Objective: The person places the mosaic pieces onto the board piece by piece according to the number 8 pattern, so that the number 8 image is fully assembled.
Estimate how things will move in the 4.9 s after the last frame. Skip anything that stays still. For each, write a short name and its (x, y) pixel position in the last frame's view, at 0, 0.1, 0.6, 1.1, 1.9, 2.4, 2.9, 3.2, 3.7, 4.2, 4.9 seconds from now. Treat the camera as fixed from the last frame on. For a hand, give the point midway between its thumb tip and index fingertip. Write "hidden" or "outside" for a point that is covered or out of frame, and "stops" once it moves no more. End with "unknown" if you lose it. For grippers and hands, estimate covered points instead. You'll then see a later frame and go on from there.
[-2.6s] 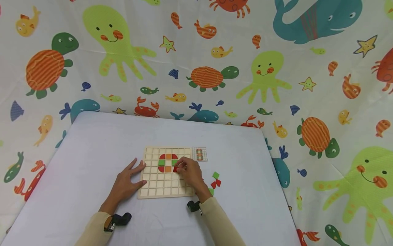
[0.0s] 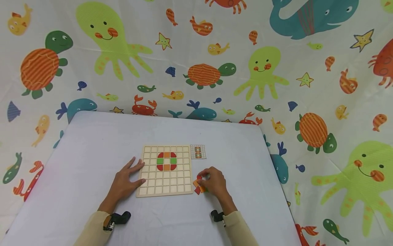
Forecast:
red quarter-circle tile: (200, 178) (200, 178) (202, 180) (198, 172) (162, 173) (159, 175) stops
right hand: (194, 180) (194, 181) (198, 181) (191, 175) (159, 172) (155, 174) (163, 172) (179, 171) (194, 173) (193, 184) (195, 183)

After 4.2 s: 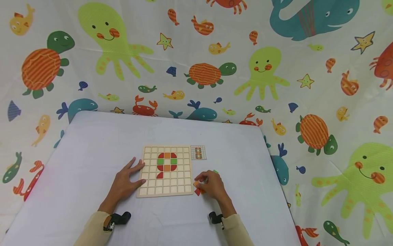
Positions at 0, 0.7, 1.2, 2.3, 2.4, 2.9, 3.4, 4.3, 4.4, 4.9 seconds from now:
orange square tile: (196, 184) (197, 183) (190, 176) (167, 173) stops
right hand: (193, 184) (195, 183) (188, 177) (164, 174) (164, 175) (168, 176) (191, 174) (193, 194) (193, 195) (192, 189)

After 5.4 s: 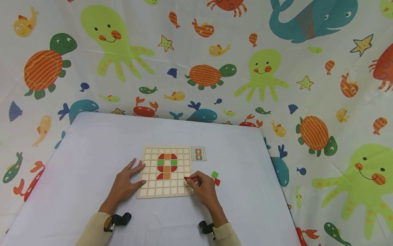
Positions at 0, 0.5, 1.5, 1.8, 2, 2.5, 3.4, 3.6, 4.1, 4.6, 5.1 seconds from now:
red quarter-circle tile: (187, 179) (176, 175) stops
green square tile: (215, 175) (215, 175) (215, 175) (215, 175) (215, 175) (215, 175) (215, 175) (215, 174) (215, 174) (214, 174) (202, 173)
right hand: (183, 181) (173, 176) (170, 176) (170, 177) (169, 177) (180, 173) (210, 171) (212, 172) (212, 175) (211, 175) (200, 173)

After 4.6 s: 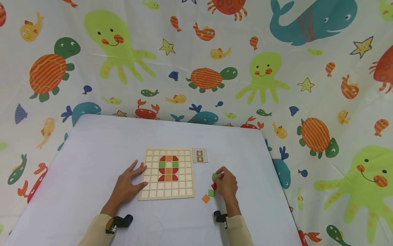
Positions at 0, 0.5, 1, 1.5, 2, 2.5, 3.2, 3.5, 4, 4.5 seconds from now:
green square tile: (215, 176) (203, 174) (186, 176) (169, 180) (163, 185) stops
right hand: (212, 177) (201, 175) (183, 176) (167, 181) (160, 185) (157, 185) (173, 180) (190, 181) (209, 191) (210, 193)

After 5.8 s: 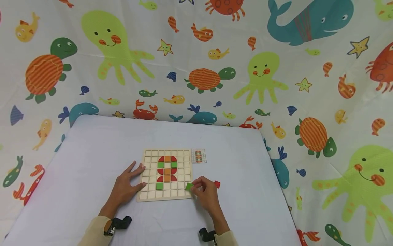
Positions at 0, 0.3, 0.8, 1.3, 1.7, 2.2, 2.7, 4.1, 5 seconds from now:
green square tile: (189, 187) (180, 186) (174, 185) stops
red quarter-circle tile: (217, 184) (217, 184) (217, 184) (217, 184) (217, 184) (217, 183) (217, 183) (186, 181) (160, 193)
right hand: (188, 187) (179, 186) (174, 185) (171, 186) (172, 187) (194, 182) (215, 183) (184, 182) (158, 193)

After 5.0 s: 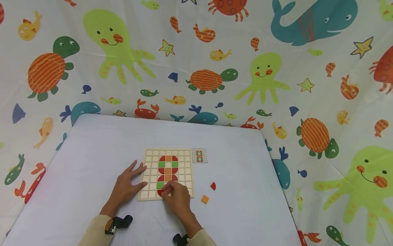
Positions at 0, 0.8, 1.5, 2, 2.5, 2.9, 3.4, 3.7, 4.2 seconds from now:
orange square tile: (205, 200) (205, 200) (204, 199) (205, 199) (201, 197) (189, 191) (173, 192) (169, 193) (166, 194)
right hand: (159, 192) (168, 191) (201, 196) (202, 201) (198, 197) (185, 191) (169, 193) (166, 193) (164, 193)

